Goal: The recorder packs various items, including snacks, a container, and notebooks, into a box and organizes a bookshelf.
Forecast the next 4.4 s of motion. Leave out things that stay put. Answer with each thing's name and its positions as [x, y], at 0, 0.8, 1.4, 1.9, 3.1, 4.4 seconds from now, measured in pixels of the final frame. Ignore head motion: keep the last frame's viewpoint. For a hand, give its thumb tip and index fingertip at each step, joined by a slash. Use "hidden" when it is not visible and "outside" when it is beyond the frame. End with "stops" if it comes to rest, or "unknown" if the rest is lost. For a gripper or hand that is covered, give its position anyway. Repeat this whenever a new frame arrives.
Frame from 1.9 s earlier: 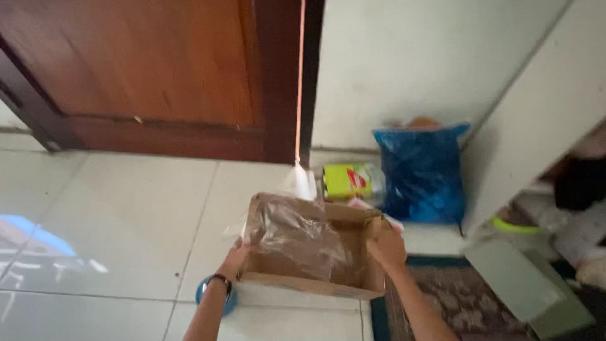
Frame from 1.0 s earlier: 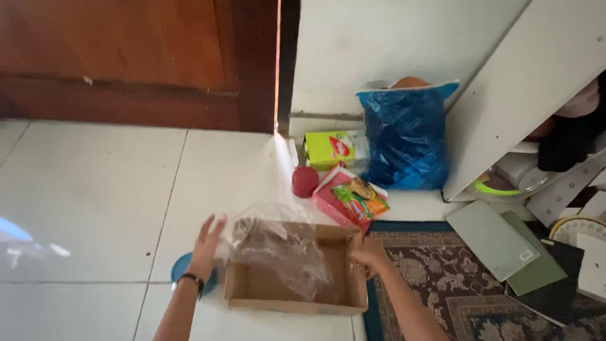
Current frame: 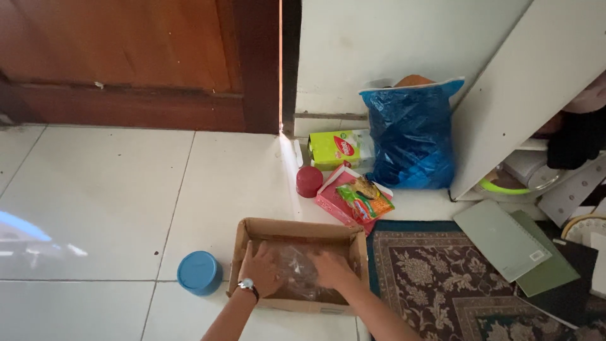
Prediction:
brown cardboard box: [299, 265] [299, 265] [299, 265] [299, 265] [311, 261] [316, 264]
clear plastic sheet: [297, 271] [314, 278] [322, 269] [315, 279] [323, 274] [323, 274]
green and orange noodle packets: [365, 199] [365, 199] [364, 193] [366, 197] [374, 192] [322, 244]
left hand: [287, 280]/[280, 260] [289, 273]/[291, 262] [323, 268]/[317, 246] [337, 289]/[331, 266] [314, 237]/[306, 230] [316, 264]/[304, 233]
right hand: [314, 277]/[308, 254] [315, 254]/[313, 251] [363, 206]/[372, 200] [360, 218]/[390, 192] [403, 189]/[406, 183] [345, 244]/[346, 240]

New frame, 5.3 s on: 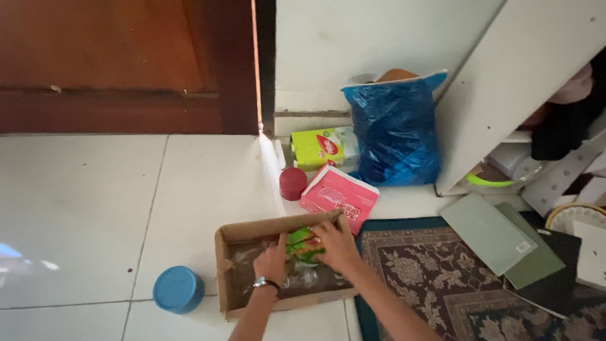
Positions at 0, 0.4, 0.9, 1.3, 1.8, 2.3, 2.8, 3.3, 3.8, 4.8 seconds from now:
green and orange noodle packets: [304, 244] [309, 242] [313, 245] [313, 245] [313, 245] [313, 245] [313, 245] [306, 254] [308, 264] [311, 277]
pink snack box: [339, 197] [339, 197] [339, 197] [341, 191] [342, 191] [357, 211] [277, 261] [258, 243] [291, 246] [301, 251]
left hand: [285, 261]/[283, 233] [298, 263]/[286, 225] [288, 265]/[289, 234] [285, 266]/[288, 234] [286, 271]/[288, 239] [274, 235]/[268, 221] [255, 242]/[248, 224] [236, 242]/[212, 221] [257, 236]/[246, 219] [264, 259]/[245, 239]
right hand: [315, 252]/[315, 227] [364, 213]/[367, 217] [360, 224]/[367, 235] [364, 221]/[367, 228] [369, 202]/[367, 208] [381, 214]/[374, 208] [330, 234]/[318, 215] [319, 270]/[306, 239] [321, 283]/[318, 251] [325, 300]/[317, 274]

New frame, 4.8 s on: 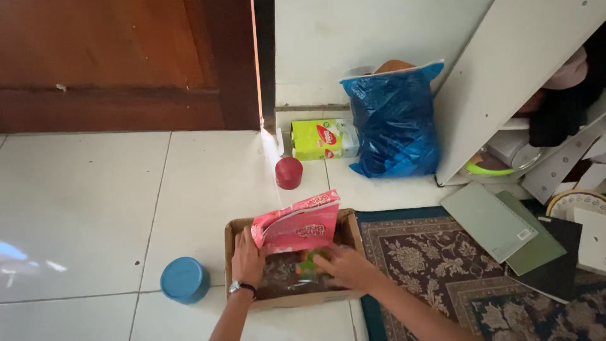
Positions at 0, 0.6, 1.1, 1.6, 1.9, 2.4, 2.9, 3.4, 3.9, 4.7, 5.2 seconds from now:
brown cardboard box: [295, 260] [295, 260] [295, 260] [300, 246] [295, 248] [301, 226] stops
green and orange noodle packets: [313, 262] [312, 270] [313, 262] [310, 242] [306, 242] [312, 242] [328, 246] [342, 207] [330, 199] [319, 191] [319, 191]
pink snack box: [296, 224] [308, 233] [312, 234] [312, 234] [312, 234] [304, 226] [318, 197] [318, 197] [311, 169] [303, 160] [305, 159]
left hand: [267, 244]/[247, 226] [266, 255]/[257, 226] [268, 261]/[269, 238] [267, 243]/[265, 236] [259, 231]/[255, 221] [264, 257]/[267, 246] [265, 253]/[263, 226] [269, 206]/[263, 185] [272, 187]/[266, 177] [282, 172]/[288, 153] [294, 165]/[291, 147]
right hand: [327, 282]/[318, 256] [320, 286]/[315, 252] [323, 278]/[314, 243] [323, 251]/[315, 229] [317, 247]/[314, 227] [313, 225]/[313, 219] [301, 275]/[297, 224] [316, 238]/[304, 197] [299, 229]/[289, 187] [304, 120]/[304, 124] [321, 141]/[309, 132]

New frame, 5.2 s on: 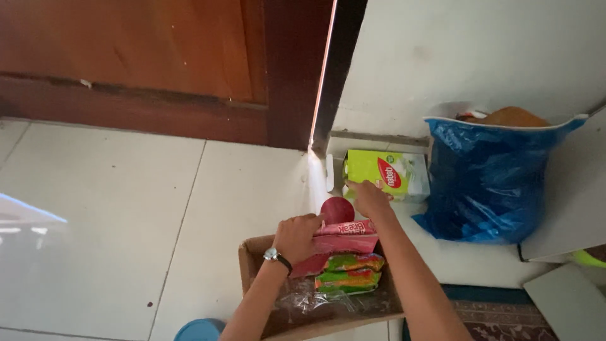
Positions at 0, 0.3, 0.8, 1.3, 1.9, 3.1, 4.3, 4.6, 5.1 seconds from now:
pink snack box: [338, 242] [341, 243] [336, 250] [338, 258] stops
lime green Nabati box: [385, 175] [391, 178] [392, 176] [398, 148] [285, 255] [277, 288] [271, 272] stops
red round container: [337, 211] [337, 211] [337, 211] [337, 211] [337, 211] [337, 211] [343, 208] [344, 204] [346, 182]
left hand: [324, 243]/[324, 218] [313, 241]/[328, 220] [301, 248]/[317, 228] [308, 256]/[298, 209] [273, 324]/[240, 213] [291, 294]/[284, 222] [329, 219]/[327, 208] [324, 215]/[325, 208] [330, 226]/[330, 195]
right hand: [359, 201]/[346, 184] [361, 197]/[356, 189] [364, 192]/[362, 189] [446, 152]/[458, 149] [325, 268]/[326, 264] [296, 302]/[299, 294] [339, 231]/[345, 202] [335, 226]/[345, 197] [337, 213]/[356, 166]

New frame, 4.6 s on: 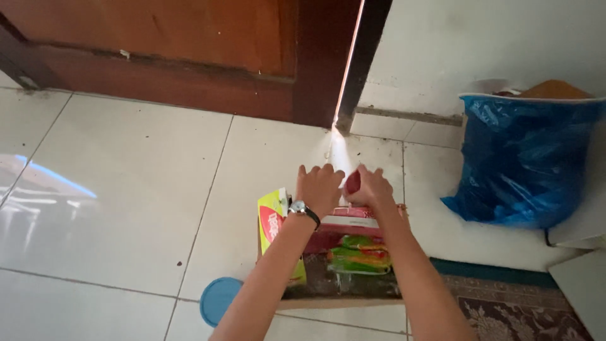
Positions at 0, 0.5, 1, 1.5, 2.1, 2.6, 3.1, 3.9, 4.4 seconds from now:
red round container: [357, 185] [360, 164] [360, 181] [359, 200] [333, 221] [315, 229] [314, 236] [310, 274] [314, 281]
blue round container: [221, 301] [221, 301] [221, 301] [221, 301] [221, 301] [221, 301] [232, 301] [181, 181] [299, 200]
left hand: [335, 190]/[336, 183] [340, 197]/[341, 166] [351, 219]/[376, 173] [338, 214]/[332, 185] [275, 232]/[269, 229] [225, 291]/[228, 252] [236, 297]/[248, 272] [213, 200]/[152, 149] [318, 223]/[275, 148]
right hand: [347, 204]/[358, 176] [348, 185]/[369, 137] [342, 200]/[370, 150] [337, 210]/[376, 154] [317, 234]/[349, 174] [310, 254]/[330, 187] [308, 259]/[328, 192] [319, 298]/[313, 236] [311, 289]/[327, 235]

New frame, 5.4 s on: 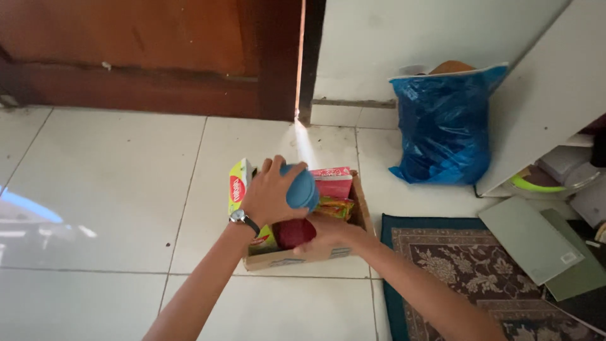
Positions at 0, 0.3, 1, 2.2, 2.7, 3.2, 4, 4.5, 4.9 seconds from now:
brown cardboard box: [308, 222] [308, 222] [308, 222] [324, 188] [325, 189] [340, 176] [347, 158] [341, 150] [335, 147]
green and orange noodle packets: [334, 209] [327, 216] [329, 209] [379, 120] stops
lime green Nabati box: [249, 207] [249, 207] [249, 207] [288, 193] [308, 203] [346, 187] [361, 170] [360, 166] [330, 163]
blue round container: [298, 188] [302, 201] [302, 206] [332, 173] [354, 173] [389, 141] stops
left hand: [303, 213]/[304, 164] [298, 226]/[307, 180] [288, 234]/[311, 194] [321, 192]/[309, 176] [341, 199]/[327, 182] [341, 196]/[348, 172] [360, 176]/[361, 151] [360, 169]/[359, 149] [355, 148]/[360, 139]
right hand: [296, 254]/[304, 208] [331, 224]/[329, 205] [339, 211]/[338, 207] [318, 238]/[321, 226] [316, 247]/[329, 207] [353, 225]/[357, 214] [370, 203]/[368, 196] [367, 209]/[369, 199] [390, 214]/[395, 194]

